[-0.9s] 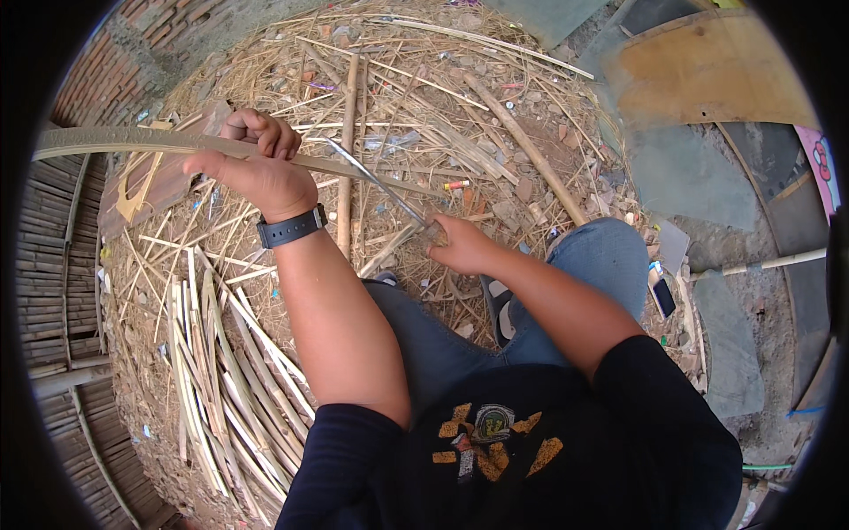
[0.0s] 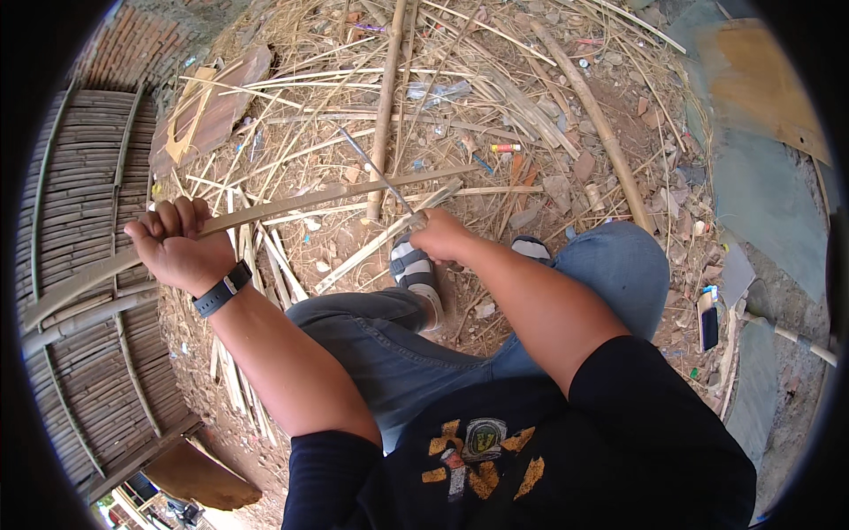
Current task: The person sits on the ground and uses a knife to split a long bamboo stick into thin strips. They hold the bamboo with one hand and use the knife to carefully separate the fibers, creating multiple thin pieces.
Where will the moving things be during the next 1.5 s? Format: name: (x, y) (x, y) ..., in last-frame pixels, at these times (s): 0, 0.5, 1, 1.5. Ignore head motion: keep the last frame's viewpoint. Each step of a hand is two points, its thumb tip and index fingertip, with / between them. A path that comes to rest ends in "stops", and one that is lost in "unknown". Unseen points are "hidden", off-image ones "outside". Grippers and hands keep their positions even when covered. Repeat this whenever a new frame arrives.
long flat bamboo strip: (252, 213) (244, 207) (224, 206) (233, 220)
long metal knife: (387, 184) (421, 175) (408, 173) (356, 171)
left hand: (126, 220)/(159, 230) (124, 213)/(158, 222) (120, 214)/(156, 218) (122, 248)/(159, 253)
right hand: (412, 235)/(411, 228) (429, 225)/(433, 222) (414, 228)/(417, 220) (398, 242)/(398, 233)

